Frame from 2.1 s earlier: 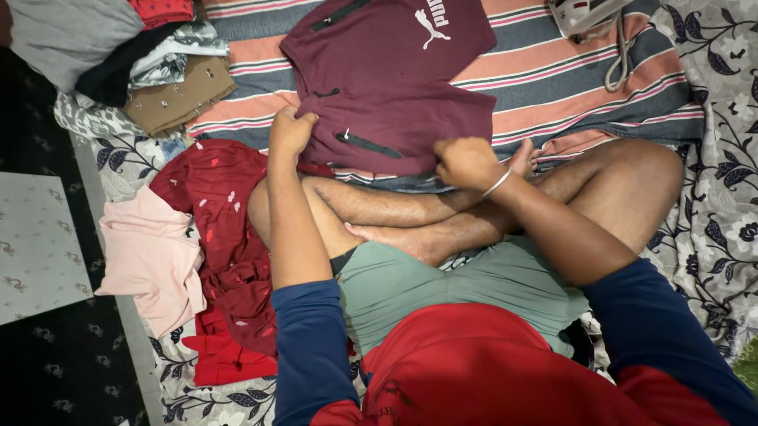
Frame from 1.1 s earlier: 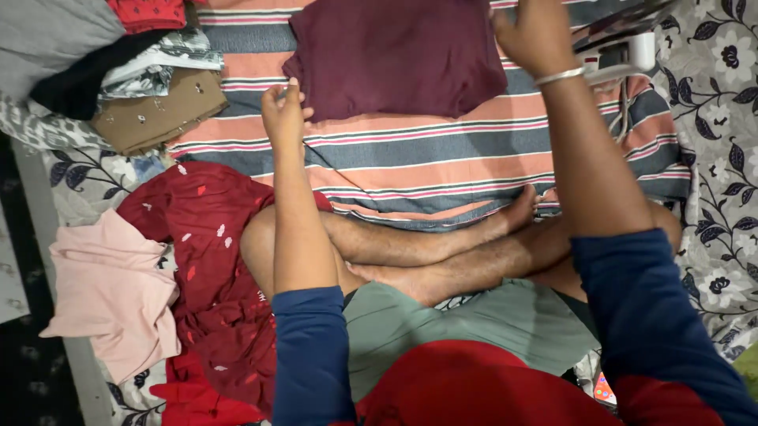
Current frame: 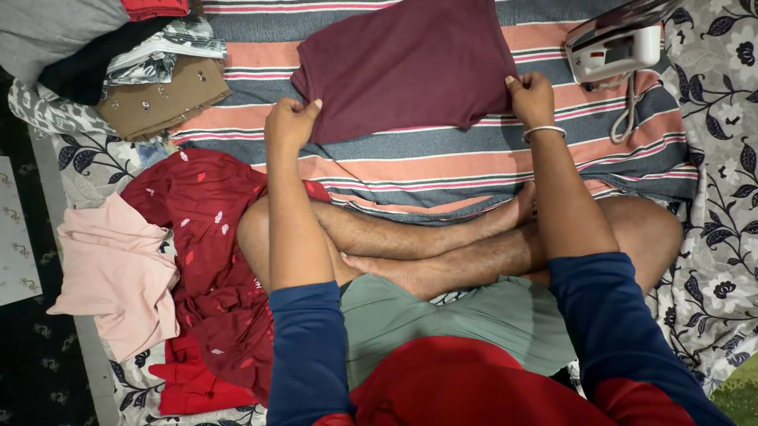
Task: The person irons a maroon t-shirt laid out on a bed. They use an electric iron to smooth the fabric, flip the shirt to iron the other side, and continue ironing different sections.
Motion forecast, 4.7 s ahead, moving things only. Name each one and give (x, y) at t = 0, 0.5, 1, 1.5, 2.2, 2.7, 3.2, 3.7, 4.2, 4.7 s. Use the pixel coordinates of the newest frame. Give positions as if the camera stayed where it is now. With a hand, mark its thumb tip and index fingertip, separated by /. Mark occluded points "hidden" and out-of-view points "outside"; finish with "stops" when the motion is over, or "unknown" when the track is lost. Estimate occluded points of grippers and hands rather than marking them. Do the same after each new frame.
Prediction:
maroon shorts: (405, 71) (411, 79) (416, 115) (414, 119) (424, 113) (432, 123) (428, 130) (427, 116) (420, 113) (423, 107)
left hand: (321, 106)/(300, 111) (330, 104)/(312, 104) (327, 111)/(300, 106) (330, 96)/(303, 76) (344, 113)/(326, 109) (340, 108)/(322, 111) (460, 292)/(448, 291) (523, 350)/(504, 345) (536, 300)/(512, 295) (503, 263)/(479, 259)
right hand: (508, 77)/(518, 84) (501, 90)/(510, 84) (516, 123)/(537, 110) (497, 126)/(519, 127) (507, 119)/(526, 118) (528, 127)/(553, 114) (501, 144)/(517, 133) (498, 131)/(514, 116) (487, 127)/(502, 111) (494, 122)/(509, 107)

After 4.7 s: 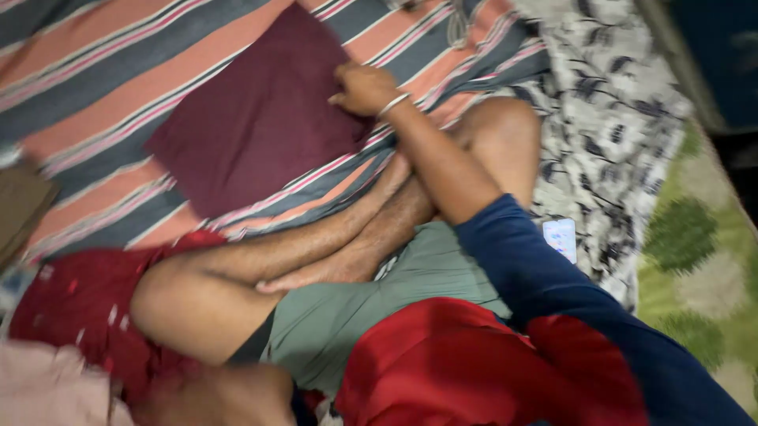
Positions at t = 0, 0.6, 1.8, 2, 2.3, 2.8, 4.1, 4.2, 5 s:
maroon shorts: (261, 118) (279, 120) (251, 145) (251, 150) (255, 150) (284, 148) (296, 237) (281, 250) (84, 266)
left hand: (312, 252)/(300, 256) (180, 175)/(174, 166) (168, 146)/(159, 162) (159, 143)/(157, 160) (142, 145)/(144, 162) (181, 116)/(167, 121) (273, 260)/(271, 224) (242, 278)/(235, 241) outside
right hand: (333, 102)/(341, 82) (215, 157)/(227, 139) (267, 160)/(265, 156) (283, 170)/(282, 159) (319, 193)/(323, 188) (363, 154)/(360, 134) (342, 215)/(340, 186) (340, 230)/(329, 209) (369, 180)/(345, 162)

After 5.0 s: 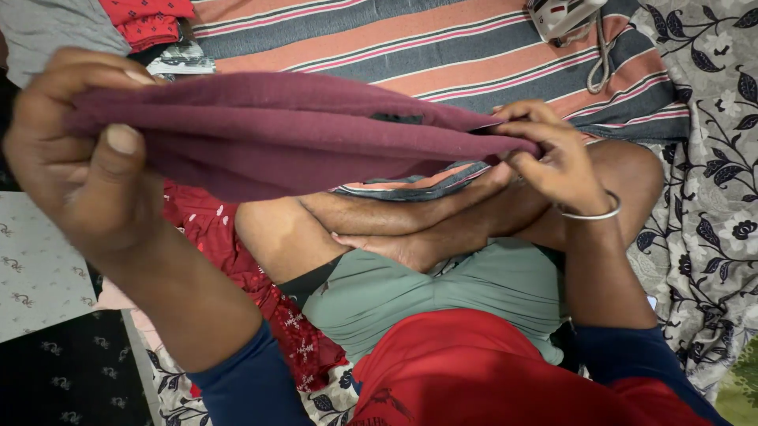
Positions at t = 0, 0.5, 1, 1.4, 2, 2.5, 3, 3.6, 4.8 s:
maroon shorts: (302, 133) (370, 139) (393, 70) (385, 66) (388, 70) (396, 79) (385, 74) (381, 58) (394, 60)
left hand: (138, 124)/(122, 77) (197, 135)/(197, 109) (296, 84)/(265, 78) (335, 116)/(319, 118) (328, 136)/(318, 141) (336, 145)/(320, 155) (320, 104)/(308, 92) (327, 120)/(326, 115) (340, 116)/(323, 115)
right hand: (513, 157)/(497, 134) (580, 135)/(584, 126) (500, 4)/outside (467, 85)/(492, 81) (492, 69)/(497, 64) (502, 64)/(515, 53) (452, 24)/(465, 9) outside (476, 64)/(494, 55)

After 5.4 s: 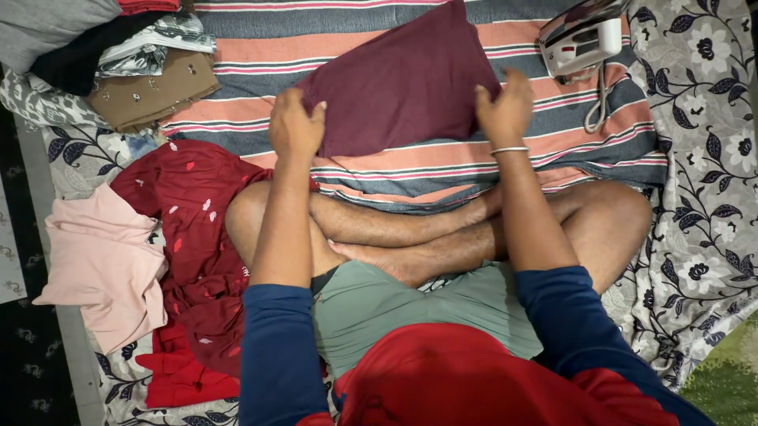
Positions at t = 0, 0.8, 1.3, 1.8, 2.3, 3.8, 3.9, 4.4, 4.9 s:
electric iron: (582, 41) (582, 41) (582, 41) (582, 41) (582, 41) (486, 84) (464, 100) (456, 97) (462, 89)
left hand: (325, 108)/(303, 97) (384, 116)/(362, 82) (372, 101)/(351, 66) (366, 98)/(334, 67) (367, 113)/(333, 81) (342, 104)/(304, 82) (342, 103)/(304, 82) (376, 118)/(349, 78) (384, 120)/(360, 81)
right hand: (477, 90)/(503, 71) (459, 67)/(487, 41) (389, 65)/(396, 31) (423, 49)/(448, 14) (462, 92)/(494, 60) (494, 98)/(489, 73) (464, 112)/(458, 85) (449, 98)/(454, 71) (454, 93)/(472, 73)

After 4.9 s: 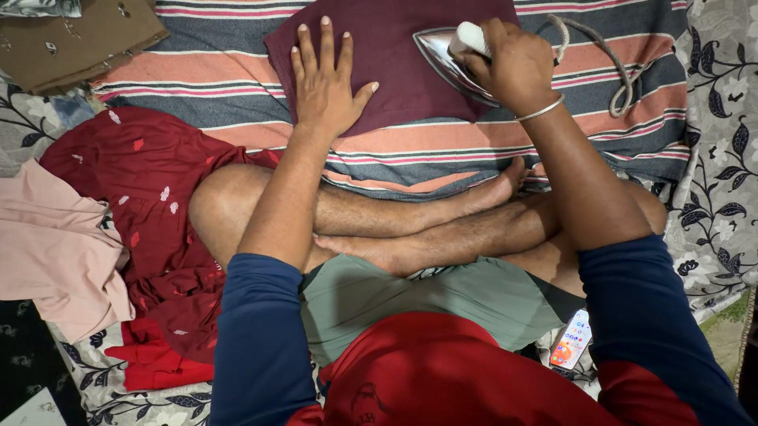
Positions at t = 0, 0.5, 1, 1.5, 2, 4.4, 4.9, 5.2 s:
electric iron: (474, 59) (464, 83) (446, 85) (383, 94) (370, 97) hidden hidden hidden
left hand: (375, 87)/(347, 34) (383, 120)/(358, 36) (348, 63)/(305, 8) unknown
right hand: (461, 60)/(484, 36) (449, 107)/(469, 70) (428, 109)/(460, 77) (370, 115)/(396, 86) (357, 113)/(382, 87) unknown

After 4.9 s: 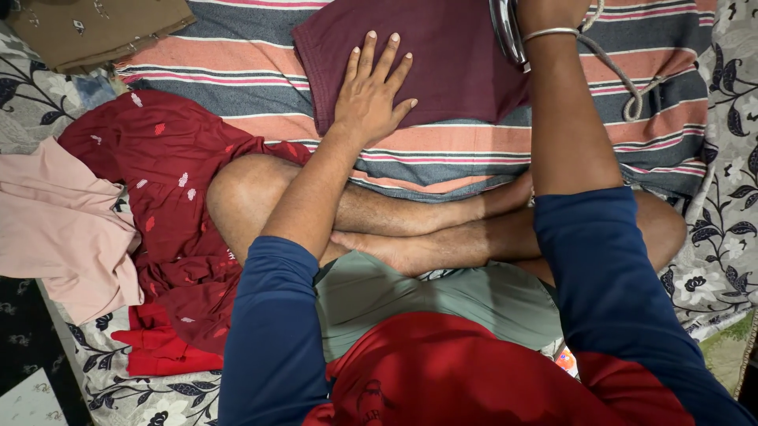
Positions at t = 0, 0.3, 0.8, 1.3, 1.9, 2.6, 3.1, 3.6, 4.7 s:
electric iron: hidden hidden (530, 33) (535, 44) (507, 55) (482, 17) hidden hidden (518, 72)
left hand: (415, 102)/(410, 54) (416, 101)/(411, 53) (415, 101)/(410, 54) (415, 102)/(410, 55) (412, 92)/(400, 42) (410, 89)/(397, 40) (409, 88)/(396, 40) (411, 89)/(400, 40) (398, 82)/(376, 28)

